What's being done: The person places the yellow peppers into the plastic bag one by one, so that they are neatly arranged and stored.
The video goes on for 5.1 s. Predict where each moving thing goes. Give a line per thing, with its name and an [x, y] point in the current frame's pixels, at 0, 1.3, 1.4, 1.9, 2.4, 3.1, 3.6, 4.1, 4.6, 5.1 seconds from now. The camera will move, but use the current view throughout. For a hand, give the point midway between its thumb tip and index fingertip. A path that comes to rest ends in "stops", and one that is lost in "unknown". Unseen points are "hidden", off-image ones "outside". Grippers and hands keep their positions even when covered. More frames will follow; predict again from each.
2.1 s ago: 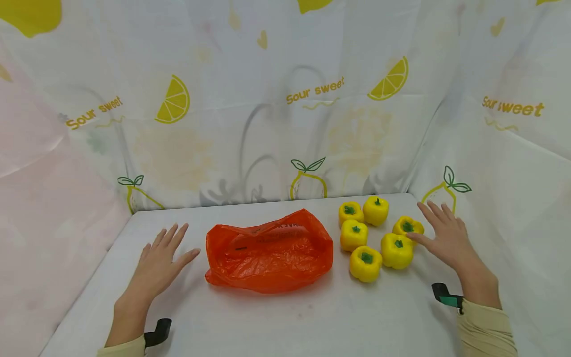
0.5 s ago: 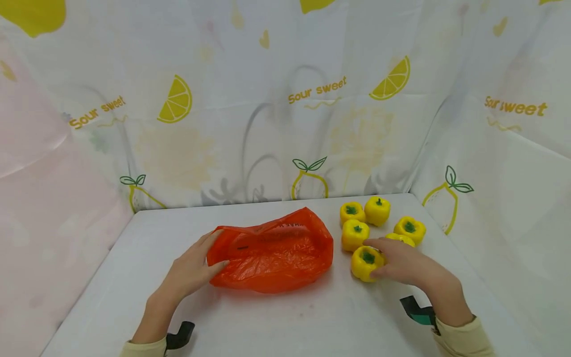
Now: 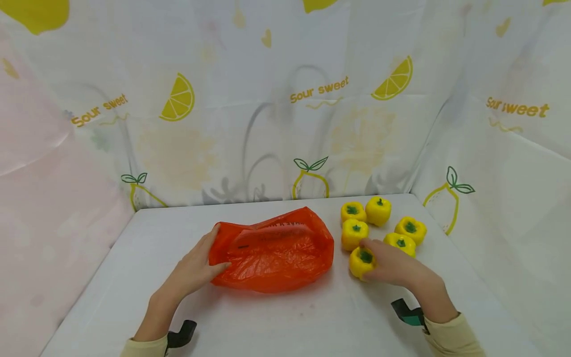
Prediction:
yellow bell pepper: [362, 263] [334, 240] [327, 240] [281, 251] [257, 246] [245, 241] stops
right hand: [356, 263] [330, 241] [322, 241] [275, 252] [248, 247] [236, 241] [238, 241] [258, 231] [295, 218] [322, 217]

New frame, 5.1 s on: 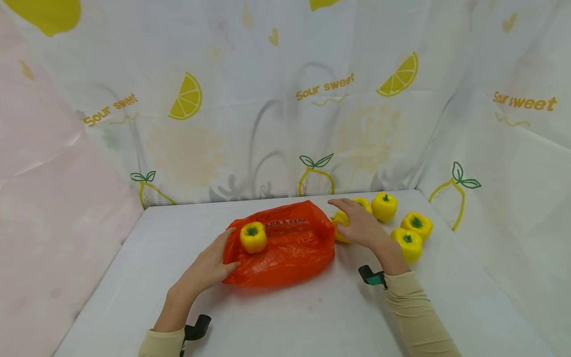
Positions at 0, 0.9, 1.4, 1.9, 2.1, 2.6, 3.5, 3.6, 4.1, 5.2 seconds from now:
yellow bell pepper: [341, 226] [341, 229] [340, 230] [339, 208] [335, 202] [309, 204] [280, 231] stops
right hand: [329, 213] [334, 228] [337, 229] [337, 211] [334, 206] [308, 208] [278, 232] [278, 233] [280, 228] [339, 204]

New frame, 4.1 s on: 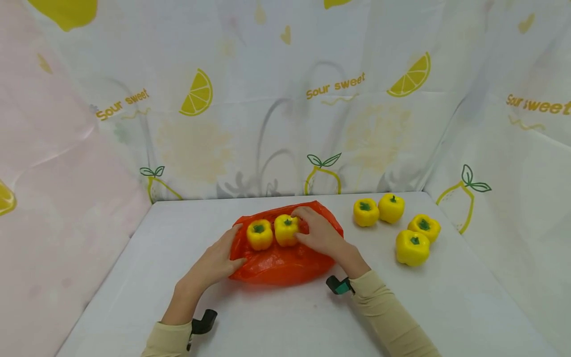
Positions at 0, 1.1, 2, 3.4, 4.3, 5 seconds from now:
yellow bell pepper: [366, 212] [366, 212] [361, 213] [330, 200] [313, 227] [312, 229]
right hand: [287, 226] [346, 204] [357, 210] [325, 202] [307, 227] [308, 229]

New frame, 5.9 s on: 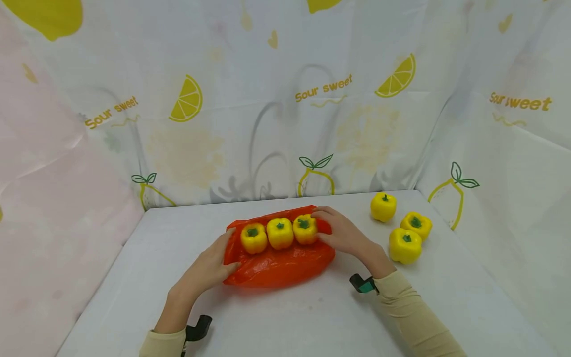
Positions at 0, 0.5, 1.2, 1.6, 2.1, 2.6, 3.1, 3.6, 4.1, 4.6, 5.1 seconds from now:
yellow bell pepper: [405, 245] [405, 245] [405, 245] [405, 245] [403, 245] [400, 249] [389, 244] [366, 228] [339, 225] [315, 233] [284, 251]
right hand: [309, 225] [323, 222] [363, 225] [380, 233] [393, 240] [391, 246] [381, 241] [358, 226] [332, 223] [306, 233] [274, 251]

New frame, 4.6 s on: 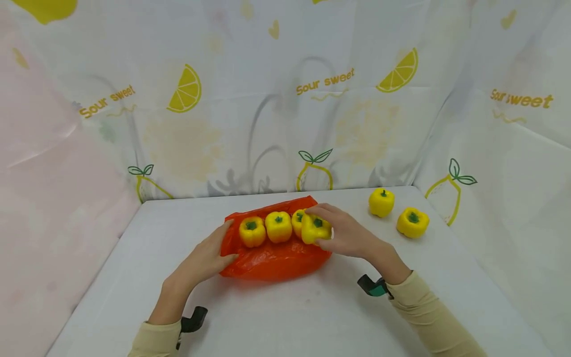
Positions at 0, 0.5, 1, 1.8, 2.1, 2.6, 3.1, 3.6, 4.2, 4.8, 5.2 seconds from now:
yellow bell pepper: [316, 228] [284, 245] [254, 255] stops
right hand: [306, 228] [273, 245] [245, 257] [243, 257] [248, 251] [294, 225] [334, 216] [365, 210] [390, 210] [404, 220] [405, 222]

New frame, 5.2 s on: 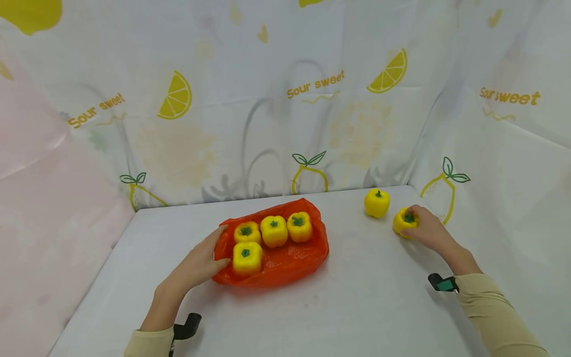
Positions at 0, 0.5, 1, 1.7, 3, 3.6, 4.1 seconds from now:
yellow bell pepper: [406, 222] [401, 224] [385, 220] [363, 212] [293, 238] [277, 256] [277, 256]
right hand: [401, 222] [394, 224] [380, 220] [358, 215] [287, 243] [273, 260] [278, 256]

